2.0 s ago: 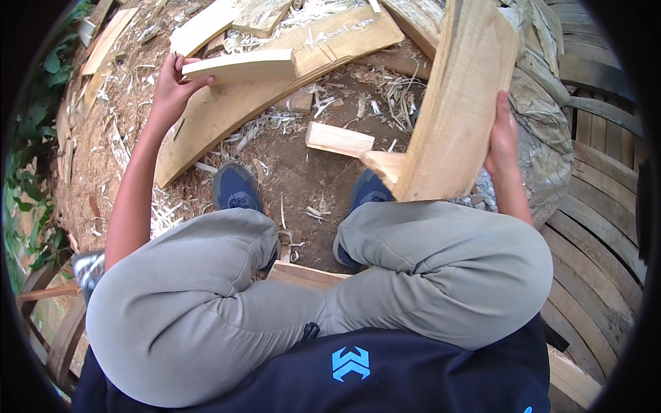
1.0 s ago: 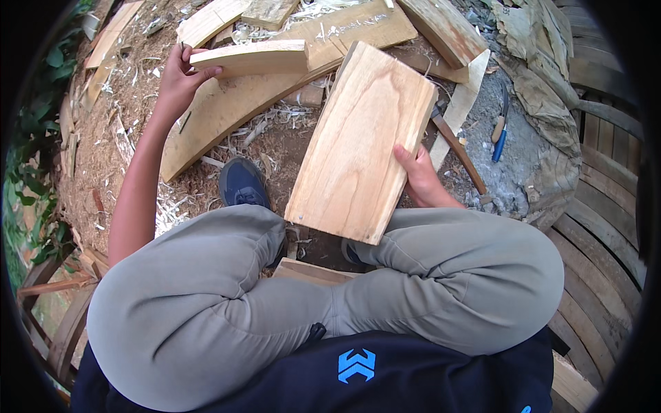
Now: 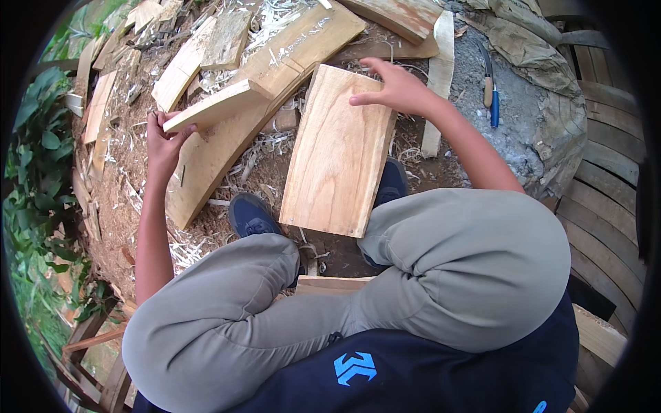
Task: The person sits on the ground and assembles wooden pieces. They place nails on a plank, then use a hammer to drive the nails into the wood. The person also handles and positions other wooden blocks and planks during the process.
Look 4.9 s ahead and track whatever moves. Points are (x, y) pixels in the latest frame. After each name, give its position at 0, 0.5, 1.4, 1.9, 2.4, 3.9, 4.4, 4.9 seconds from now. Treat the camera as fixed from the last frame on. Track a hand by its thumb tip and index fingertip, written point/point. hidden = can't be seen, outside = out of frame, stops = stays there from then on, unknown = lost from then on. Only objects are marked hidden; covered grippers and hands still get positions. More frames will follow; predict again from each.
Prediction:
wide wooden plank with attached leg: (339, 150) (343, 168) (348, 176) (348, 175) (342, 173) stops
small wooden board: (219, 106) (216, 83) (358, 76) (367, 106) (351, 107) (344, 114) stops
metal nail: (156, 114) (133, 91) (293, 18) (276, 80) (282, 88) (281, 91) (276, 96) (273, 97)
left hand: (192, 126)/(168, 123) (179, 103)/(149, 104) (324, 66)/(295, 40) (302, 112)/(282, 91) (304, 116)/(285, 101) (302, 118)/(287, 102) (300, 125)/(283, 108) (299, 126)/(283, 108)
right hand: (354, 104)/(365, 68) (343, 136)/(344, 91) (392, 94)/(390, 58) (393, 123)/(394, 108) (388, 125)/(383, 111) (383, 140)/(379, 125) stops

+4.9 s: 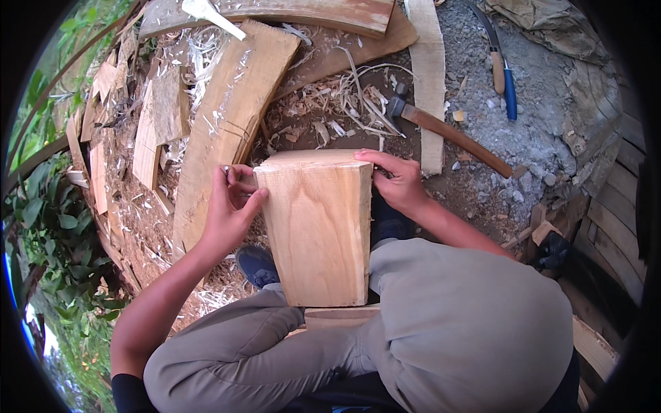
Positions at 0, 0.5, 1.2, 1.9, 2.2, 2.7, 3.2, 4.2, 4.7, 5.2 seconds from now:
right hand: (372, 168)/(360, 155) (365, 168)/(355, 153) (361, 168)/(353, 155) (362, 169)/(352, 154) (365, 171)/(352, 155) (356, 179)/(348, 157) (344, 184)/(349, 157) (353, 170)/(337, 155) stops

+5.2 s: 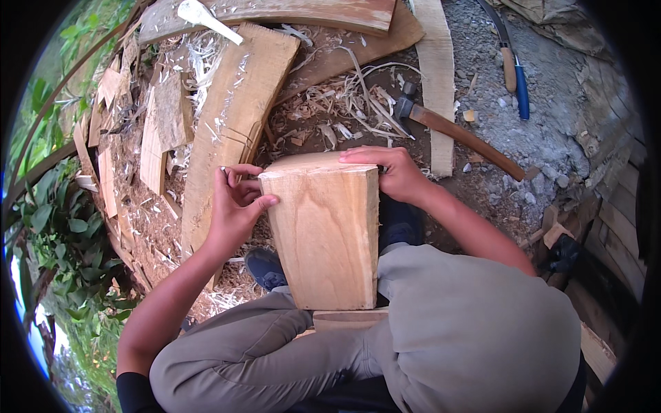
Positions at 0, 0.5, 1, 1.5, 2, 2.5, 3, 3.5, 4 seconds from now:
wide wooden plank with attached leg: (322, 235) (320, 236) (321, 236) (320, 235) (323, 237) (323, 239) (324, 238) (327, 239) (316, 268)
claw hammer with wooden handle: (459, 133) (459, 133) (459, 133) (459, 133) (459, 133) (459, 133) (459, 133) (458, 129) (451, 113)
metal nail: (224, 171) (221, 175) (223, 174) (225, 169) (225, 167) (234, 162) (236, 161) (243, 155) (233, 195)
left hand: (273, 197)/(242, 182) (272, 197)/(239, 184) (273, 196)/(241, 183) (273, 195)/(241, 180) (274, 193)/(241, 178) (275, 190)/(247, 174) (273, 190)/(244, 177) (273, 182)/(252, 167) (225, 206)/(236, 200)
right hand: (360, 174)/(343, 159) (380, 166)/(373, 159) (374, 174)/(371, 163) (373, 170)/(373, 163) (373, 169)/(373, 163) (370, 168)/(363, 157) (411, 133)/(412, 111) (468, 142)/(478, 114) (469, 143)/(470, 125)

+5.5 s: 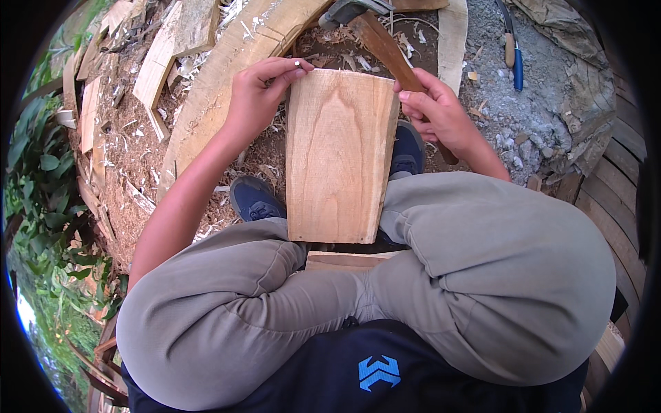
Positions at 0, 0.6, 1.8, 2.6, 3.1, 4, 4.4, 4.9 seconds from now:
wide wooden plank with attached leg: (339, 155) (338, 156) (339, 150) (319, 158) (316, 161) (317, 160) (330, 159) (313, 162)
claw hammer with wooden handle: (398, 67) (398, 57) (417, 59) (426, 60) (415, 58) (398, 55) stops
metal nail: (297, 65) (299, 68) (262, 77) (288, 67) (292, 40) (291, 43) (303, 48) (315, 56)
left hand: (298, 73)/(306, 67) (298, 74)/(307, 72) (269, 80)/(278, 75) (286, 73)/(296, 75) (288, 52)/(296, 47) (291, 49)/(303, 56) (299, 55)/(303, 54) (311, 65)/(318, 59)
right hand: (401, 95)/(393, 88) (406, 80)/(396, 75) (417, 83)/(413, 84) (432, 82)/(429, 85) unknown

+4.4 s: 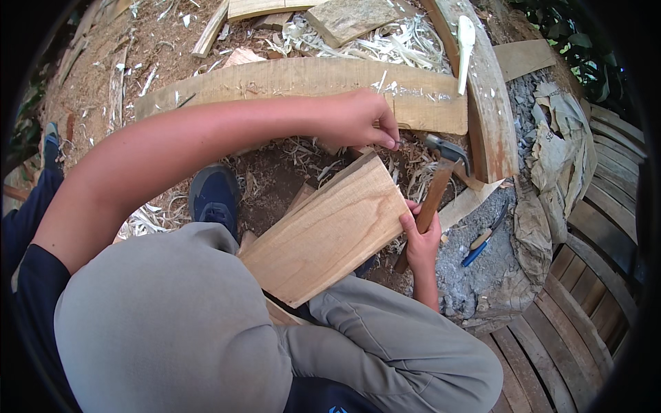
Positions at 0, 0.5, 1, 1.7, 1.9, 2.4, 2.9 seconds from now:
wide wooden plank with attached leg: (326, 231) (327, 233) (331, 235) (325, 229) (333, 228) (343, 228) (341, 230)
metal nail: (396, 144) (402, 164) (399, 169) (381, 131) (381, 132) (350, 133) (348, 131)
left hand: (390, 147)/(388, 145) (395, 168)/(398, 166) (391, 172)/(396, 169) (377, 137)/(374, 140) (377, 136)/(375, 138) (359, 141)/(358, 139) (356, 139)/(355, 138)

